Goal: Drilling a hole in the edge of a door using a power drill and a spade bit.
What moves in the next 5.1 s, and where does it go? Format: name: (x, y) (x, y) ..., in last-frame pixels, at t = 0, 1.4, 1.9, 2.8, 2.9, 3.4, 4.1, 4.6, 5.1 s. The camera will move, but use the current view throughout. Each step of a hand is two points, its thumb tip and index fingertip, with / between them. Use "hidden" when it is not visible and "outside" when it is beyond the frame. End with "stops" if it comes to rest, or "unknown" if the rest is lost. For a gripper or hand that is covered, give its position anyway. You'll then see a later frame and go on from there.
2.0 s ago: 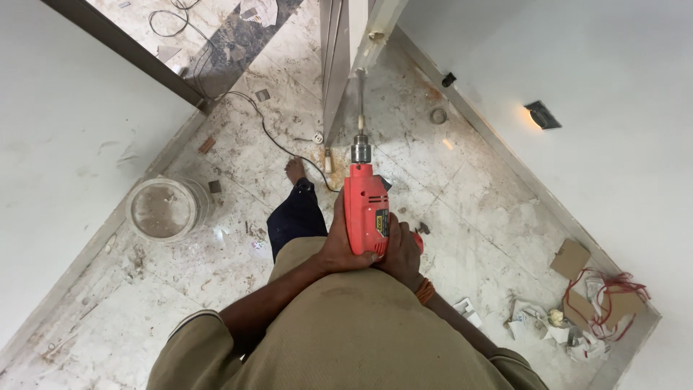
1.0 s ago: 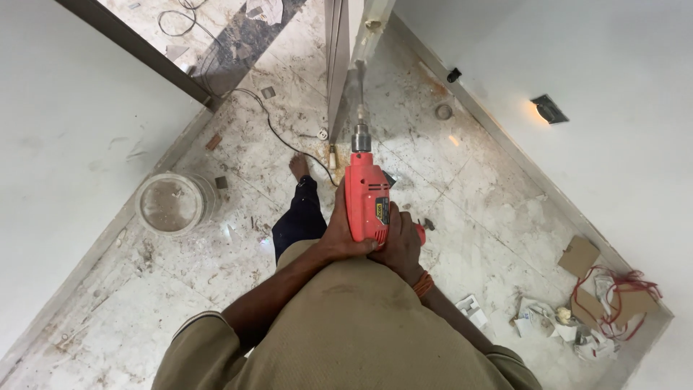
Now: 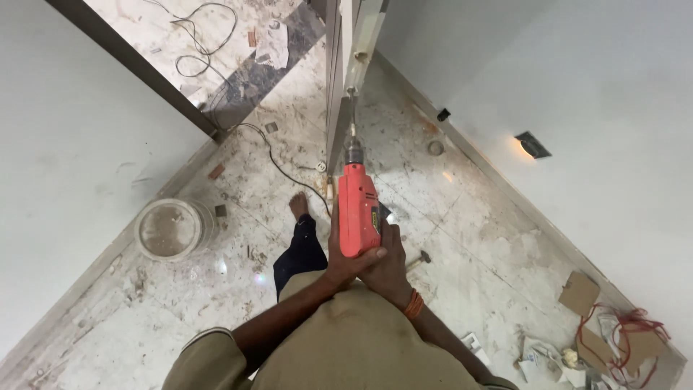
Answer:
red power drill with spade bit: (357, 207) (358, 232) stops
left hand: (380, 250)/(346, 193) (378, 278)/(338, 218) stops
right hand: (350, 250)/(373, 215) (363, 262)/(382, 238) stops

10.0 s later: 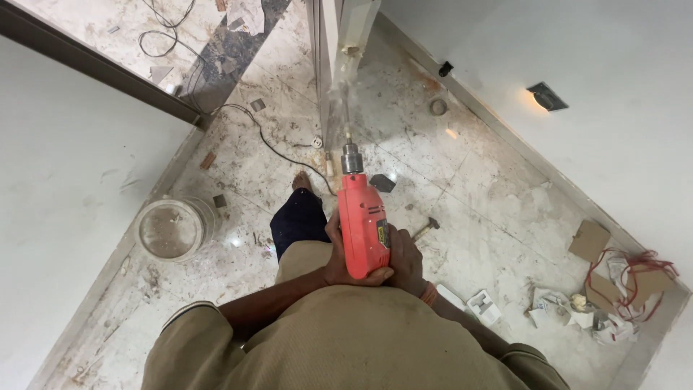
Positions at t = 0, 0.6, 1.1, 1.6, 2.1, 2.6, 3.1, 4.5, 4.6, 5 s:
red power drill with spade bit: (362, 222) (363, 218) (363, 216) (363, 215) (363, 216) (364, 213) (361, 212) (361, 208) (361, 202) (365, 187)
left hand: (389, 272)/(343, 211) (387, 268)/(344, 205) (387, 267)/(343, 204) (387, 267)/(343, 202) (386, 267)/(344, 203) (387, 264)/(344, 199) (385, 263)/(341, 199) (384, 262)/(339, 195) (384, 255)/(339, 189) (378, 244)/(345, 172)
right hand: (370, 250)/(386, 224) (367, 250)/(388, 222) (369, 246)/(389, 220) (368, 245)/(389, 219) (366, 246)/(388, 218) (365, 247)/(388, 217) (367, 244)/(388, 218) (363, 244)/(388, 212) (360, 243)/(387, 208) (367, 231)/(394, 193)

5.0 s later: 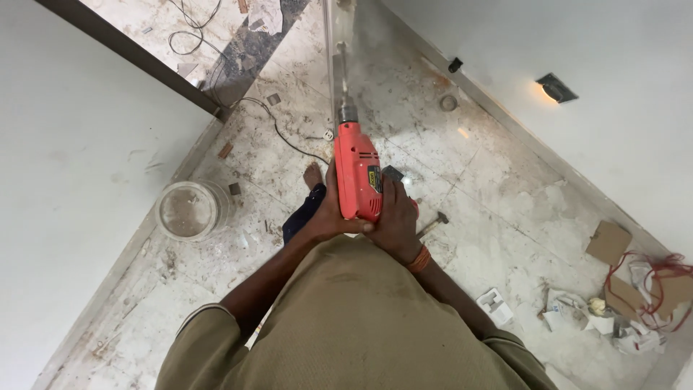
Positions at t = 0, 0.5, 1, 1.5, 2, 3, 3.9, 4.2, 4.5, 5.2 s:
red power drill with spade bit: (356, 169) (359, 164) (365, 175) (356, 192) (357, 198) stops
left hand: (369, 224)/(337, 155) (361, 156)/(378, 147) (374, 171)/(379, 158) (366, 193)/(369, 171) (364, 199)/(371, 173) stops
right hand: (359, 214)/(385, 175) (362, 204)/(384, 169) (367, 218)/(387, 182) (353, 236)/(376, 199) (353, 237)/(382, 203) (349, 236)/(382, 203) (344, 245)/(382, 204) (344, 242)/(380, 203) stops

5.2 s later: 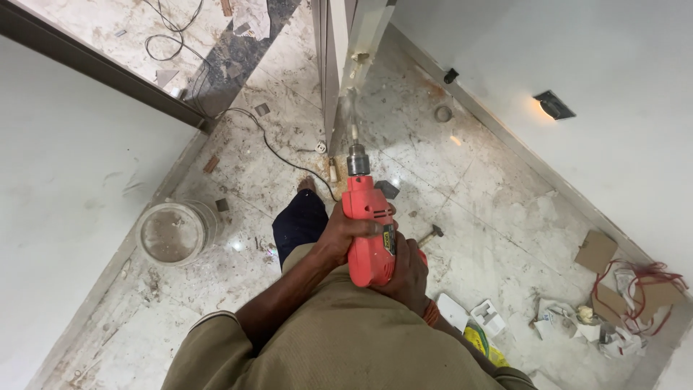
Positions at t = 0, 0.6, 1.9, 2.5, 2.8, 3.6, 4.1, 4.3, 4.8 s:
red power drill with spade bit: (368, 227) (368, 221) (369, 220) (370, 217) (369, 210) (370, 214) (369, 214) (368, 213) (367, 204)
left hand: (376, 230)/(384, 200) (376, 222)/(385, 199) (377, 220)/(384, 192) (378, 218)/(386, 190) (377, 211)/(386, 189) (376, 214)/(387, 192) (377, 213)/(387, 191) (377, 213)/(386, 191) (376, 205)/(384, 184)
right hand: (359, 267)/(397, 232) (356, 268)/(394, 228) (355, 263)/(395, 224) (357, 262)/(396, 223) (356, 260)/(396, 219) (359, 262)/(398, 221) (358, 263)/(397, 221) (360, 264)/(397, 220) (362, 257)/(396, 215)

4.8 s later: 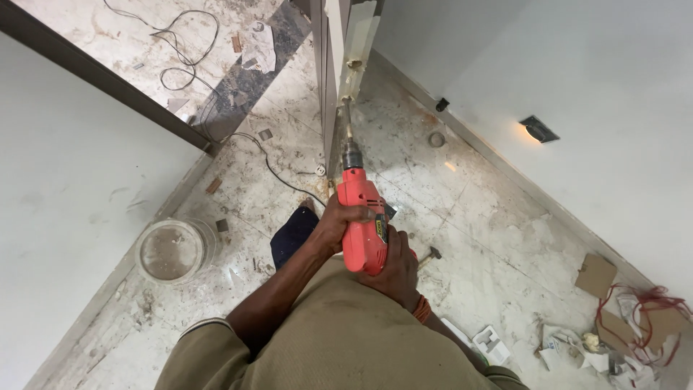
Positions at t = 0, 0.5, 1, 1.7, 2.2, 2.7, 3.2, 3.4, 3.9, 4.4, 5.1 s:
red power drill with spade bit: (361, 218) (362, 218) (361, 219) (362, 221) (362, 222) (363, 219) (361, 222) (361, 224) (360, 215) (356, 165) (388, 213)
left hand: (369, 217)/(377, 198) (368, 216)/(376, 199) (370, 218)/(377, 199) (369, 220)/(377, 197) (370, 221)/(377, 201) (370, 217)/(377, 196) (366, 219)/(376, 200) (367, 221)/(376, 198) (366, 214)/(374, 191) (361, 157)/(372, 150) (391, 198)/(386, 199)
right hand: (357, 271)/(389, 228) (355, 269)/(389, 227) (356, 271)/(389, 228) (356, 271)/(389, 229) (358, 273)/(388, 230) (356, 267)/(388, 226) (360, 269)/(388, 229) (355, 269)/(388, 229) (358, 260)/(387, 221) (357, 202)/(382, 173) (391, 250)/(403, 224)

